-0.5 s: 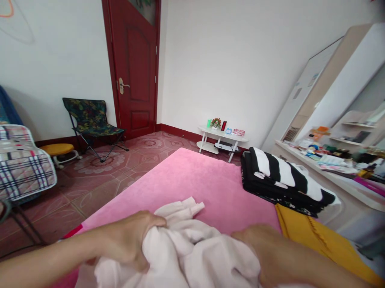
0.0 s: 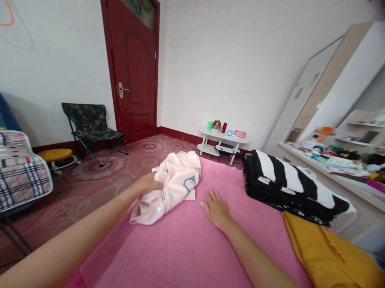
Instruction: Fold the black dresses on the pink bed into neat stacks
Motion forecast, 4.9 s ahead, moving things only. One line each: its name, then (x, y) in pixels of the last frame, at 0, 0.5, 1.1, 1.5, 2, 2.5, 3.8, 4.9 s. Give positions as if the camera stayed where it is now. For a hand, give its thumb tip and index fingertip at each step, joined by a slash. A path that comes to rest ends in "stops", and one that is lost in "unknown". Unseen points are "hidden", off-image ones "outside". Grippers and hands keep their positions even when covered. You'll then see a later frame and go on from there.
pale pink sweatshirt with face print: (171, 186) (173, 183) (185, 179) (169, 194) (162, 205) (173, 206) (166, 189) (166, 189)
mustard yellow top: (328, 256) (328, 256) (328, 256) (328, 256) (328, 256) (328, 256) (328, 256) outside
left hand: (163, 185)/(159, 176) (163, 177)/(162, 172) (181, 207)/(188, 210) (160, 184)/(160, 183) (180, 165)/(169, 153) (190, 174)/(188, 164) (196, 211)/(195, 197) (161, 183)/(163, 179)

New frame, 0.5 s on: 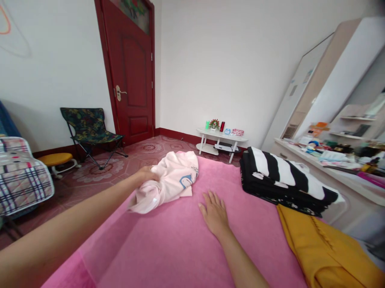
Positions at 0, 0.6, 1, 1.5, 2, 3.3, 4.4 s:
pale pink sweatshirt with face print: (170, 180) (181, 175) (166, 190) (160, 201) (170, 202) (163, 185) (163, 185)
mustard yellow top: (325, 252) (325, 252) (325, 252) (325, 252) (325, 252) (325, 252) outside
left hand: (161, 175)/(160, 170) (179, 203)/(186, 205) (157, 182)/(158, 180) (177, 163)/(166, 152) (187, 172)/(186, 163) (194, 206)/(192, 194) (158, 180)/(161, 177)

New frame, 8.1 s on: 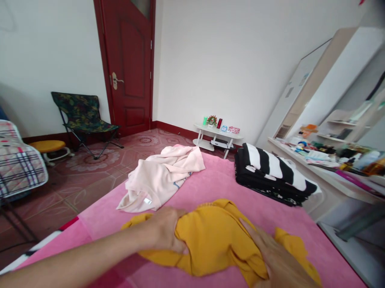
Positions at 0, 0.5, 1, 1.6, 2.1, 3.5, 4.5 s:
pale pink sweatshirt with face print: (161, 176) (161, 176) (166, 172) (149, 208) stops
mustard yellow top: (214, 238) (198, 241) (199, 241) (214, 245) (198, 177) (163, 174) (163, 174)
left hand: (185, 252)/(189, 222) (140, 186)/(151, 174) (144, 188)/(155, 186) (157, 281)/(181, 222) (148, 194)/(167, 171) (209, 192)/(211, 189) (198, 177)/(200, 177)
right hand: (257, 273)/(240, 221) (246, 258)/(233, 225) (250, 261)/(237, 232) (258, 255)/(242, 229) (231, 158)/(221, 147) (261, 186)/(256, 180) (249, 143)/(239, 137)

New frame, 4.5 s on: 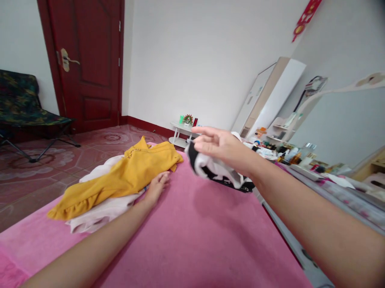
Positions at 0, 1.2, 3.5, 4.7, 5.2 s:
black and white striped garment: (220, 164) (207, 238) (183, 253) (182, 253) (184, 247)
right hand: (204, 140)/(199, 134) (228, 197)/(226, 195) (230, 228)/(222, 214) (232, 258)/(224, 207) (213, 239)/(203, 225)

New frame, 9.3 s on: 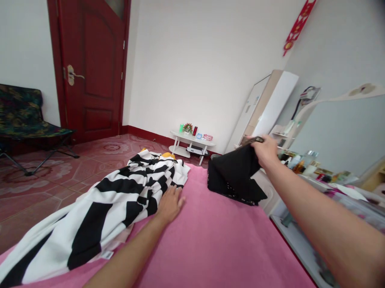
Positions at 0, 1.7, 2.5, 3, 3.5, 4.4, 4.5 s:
black dress with gold trim: hidden (209, 250) (198, 255) (204, 260) (202, 261) (259, 212) hidden
left hand: (183, 196)/(182, 188) outside outside outside unknown

